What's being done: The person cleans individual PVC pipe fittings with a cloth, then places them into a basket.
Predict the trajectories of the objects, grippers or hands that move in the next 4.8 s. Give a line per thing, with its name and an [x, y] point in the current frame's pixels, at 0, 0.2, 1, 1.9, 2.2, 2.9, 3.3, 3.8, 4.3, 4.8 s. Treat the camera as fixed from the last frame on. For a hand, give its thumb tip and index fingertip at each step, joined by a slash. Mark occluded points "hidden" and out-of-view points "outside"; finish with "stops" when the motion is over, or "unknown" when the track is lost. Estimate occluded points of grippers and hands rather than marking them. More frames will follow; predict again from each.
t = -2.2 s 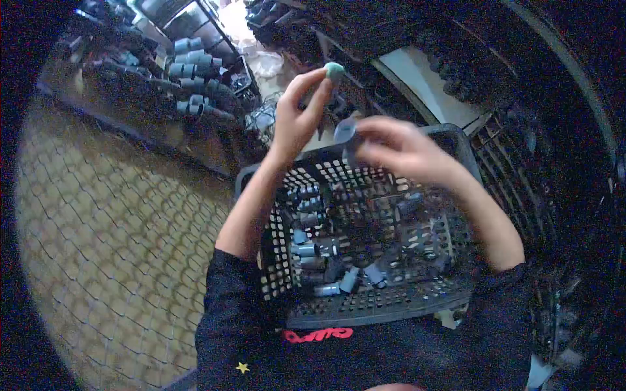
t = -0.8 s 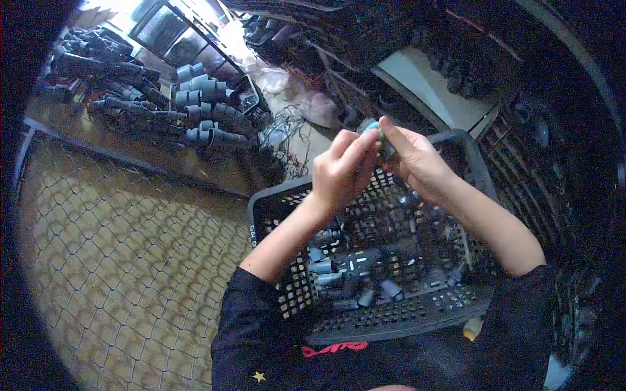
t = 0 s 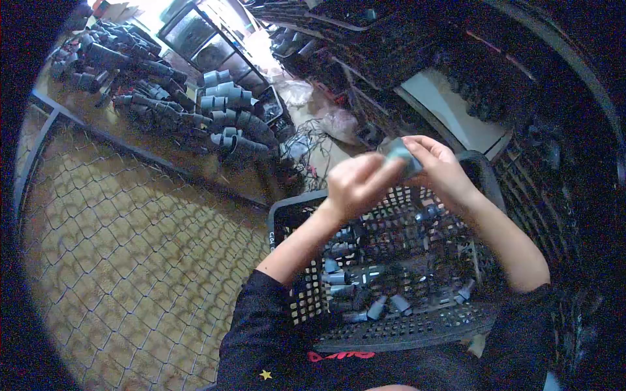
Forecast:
green cloth: [399, 156] [385, 140] [402, 160] [383, 150] [405, 167] [392, 146] [417, 166] [402, 146] [404, 153] [394, 138]
gray PVC pipe fitting: [405, 156] [403, 160] [411, 167] [408, 173] [401, 160] [410, 167] [409, 154] [420, 158] [398, 141] [405, 146]
left hand: [388, 172]/[398, 163] [382, 154]/[385, 143] [396, 177]/[404, 163] [382, 164]/[382, 154] [399, 181]/[402, 167] [394, 162]/[393, 149] [404, 189]/[415, 172] [393, 168]/[401, 155] [398, 174]/[404, 158] [393, 163]/[395, 145]
right hand: [408, 139]/[398, 143] [407, 142]/[395, 146] [405, 141]/[403, 156] [408, 141]/[396, 151] [406, 152]/[389, 149] [406, 149]/[387, 146] [415, 137]/[396, 139] [417, 136]/[399, 143] [413, 137]/[400, 149] [415, 134]/[400, 149]

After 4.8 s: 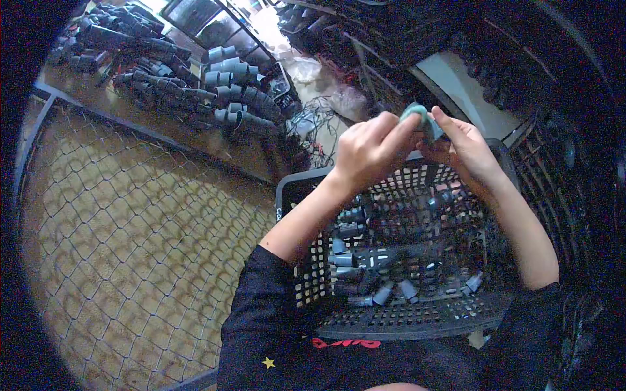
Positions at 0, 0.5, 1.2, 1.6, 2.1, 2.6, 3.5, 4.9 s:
green cloth: [415, 114] [437, 144] [430, 138] [414, 122] [435, 142] [413, 115] [434, 136] [415, 119]
gray PVC pipe fitting: [426, 124] [422, 130] [420, 129] [427, 141] [422, 129] [425, 135] [424, 125] [426, 128]
left hand: [413, 141]/[417, 122] [426, 164]/[436, 147] [419, 156]/[429, 139] [411, 143]/[416, 124] [421, 165]/[436, 146] [408, 139]/[416, 114] [420, 157]/[432, 141] [412, 142]/[415, 118]

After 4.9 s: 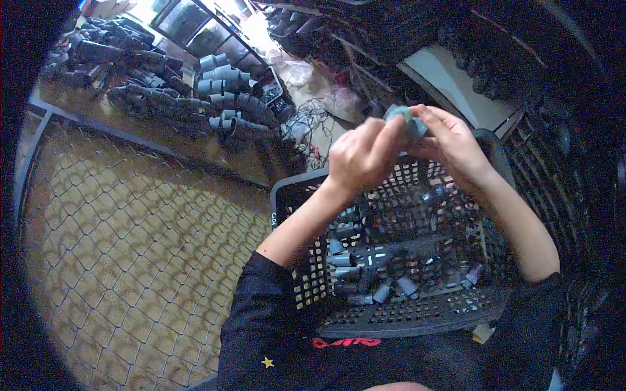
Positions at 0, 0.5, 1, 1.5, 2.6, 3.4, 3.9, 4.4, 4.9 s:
green cloth: [400, 115] [421, 139] [404, 115] [409, 128] [402, 119] [365, 106] [369, 129] [373, 131] [379, 132]
gray PVC pipe fitting: [412, 124] [401, 130] [420, 133] [418, 131] [418, 133] [417, 151] [467, 78] hidden hidden
left hand: [399, 138]/[400, 114] [410, 161]/[419, 143] [401, 140]/[401, 120] [400, 145]/[406, 126] [396, 143]/[400, 121] [366, 114]/[361, 105] [367, 129]/[362, 130] [371, 131]/[367, 132] [378, 131]/[373, 128]
right hand: [423, 111]/[404, 114] [420, 111]/[406, 125] [426, 107]/[413, 124] [419, 108]/[407, 126] [421, 108]/[402, 130] [404, 129]/[396, 131] [464, 74]/[470, 65] [451, 90]/[453, 76] [430, 94]/[432, 90]

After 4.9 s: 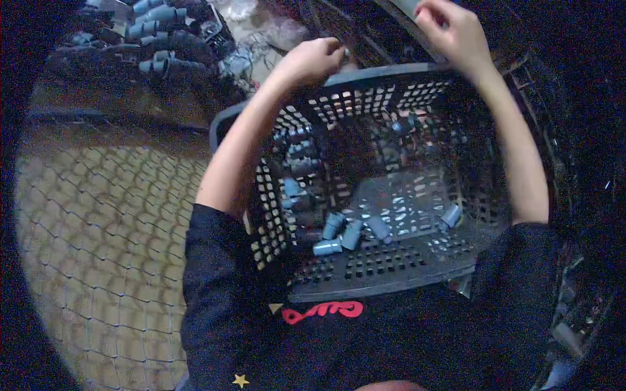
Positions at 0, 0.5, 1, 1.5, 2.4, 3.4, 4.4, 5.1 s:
green cloth: [345, 53] [362, 34] [395, 2] [439, 57] [447, 72] [432, 56] [435, 65] [411, 36]
gray PVC pipe fitting: [403, 124] [413, 94] [429, 43] [414, 48] [428, 48] [406, 54] [416, 53] [423, 67]
left hand: [344, 50]/[337, 48] [346, 51]/[335, 45] [394, 30]/[394, 6] [424, 76]/[442, 59] [424, 101]/[450, 72] [406, 82]/[431, 49] [408, 88]/[437, 63] [402, 70]/[412, 37]
right hand: [421, 15]/[422, 12] [394, 143]/[391, 123] [441, 48]/[424, 12] [422, 72]/[423, 10] [422, 56]/[403, 31] [409, 66]/[390, 74] [412, 57]/[403, 34] [410, 65]/[393, 58]

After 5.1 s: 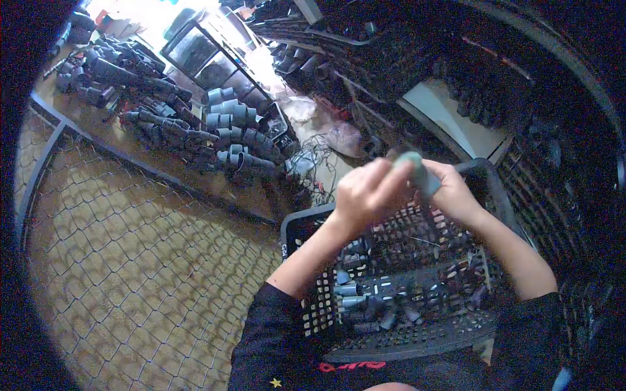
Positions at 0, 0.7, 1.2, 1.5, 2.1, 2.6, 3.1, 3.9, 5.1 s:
green cloth: [409, 161] [411, 162] [435, 179] [428, 170] [434, 177] [410, 159] [434, 191] [415, 163] [422, 182]
gray PVC pipe fitting: [424, 179] [426, 178] [429, 159] [431, 156] [420, 162] [433, 170] [429, 166] [431, 172] [410, 170]
left hand: [407, 187]/[408, 164] [406, 185]/[413, 160] [421, 200]/[436, 180] [417, 190]/[426, 170] [419, 197]/[431, 179] [404, 180]/[411, 158] [415, 205]/[431, 188] [410, 184]/[418, 163] [410, 199]/[423, 183]
right hand: [412, 182]/[402, 178] [418, 176]/[409, 156] [429, 164]/[422, 142] [429, 159]/[427, 142] [423, 165]/[417, 144] [427, 167]/[424, 155] [425, 158]/[417, 144] [423, 171]/[417, 134] [410, 172]/[403, 150]

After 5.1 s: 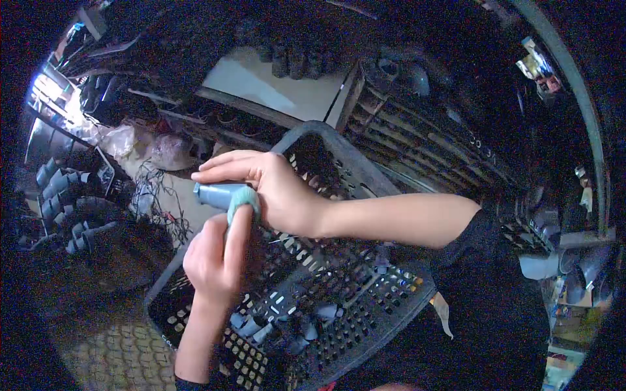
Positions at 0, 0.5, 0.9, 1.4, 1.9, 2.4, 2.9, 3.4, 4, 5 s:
green cloth: [243, 200] [195, 180] [204, 185] [200, 193] [212, 196] [206, 179] [190, 171] [224, 184] [224, 182] [176, 171]
gray PVC pipe fitting: [218, 195] [225, 193] [225, 182] [215, 161] [202, 181] [202, 167] [219, 166] [208, 167] [214, 164] [211, 169]
left hand: [239, 230]/[243, 204] [199, 210]/[196, 180] [211, 210]/[199, 183] [206, 221]/[198, 192] [209, 225]/[207, 201] [202, 210]/[206, 188] [197, 194]/[197, 170] [215, 213]/[220, 181] [219, 210]/[221, 181] [191, 199]/[178, 169]
right hand: [219, 197]/[195, 173] [219, 195]/[200, 169] [230, 186]/[210, 155] [222, 170]/[204, 144] [220, 180]/[196, 163] [210, 182]/[201, 154] [222, 168]/[204, 147] [216, 176]/[195, 129] [232, 166]/[197, 145] [220, 167]/[197, 150]

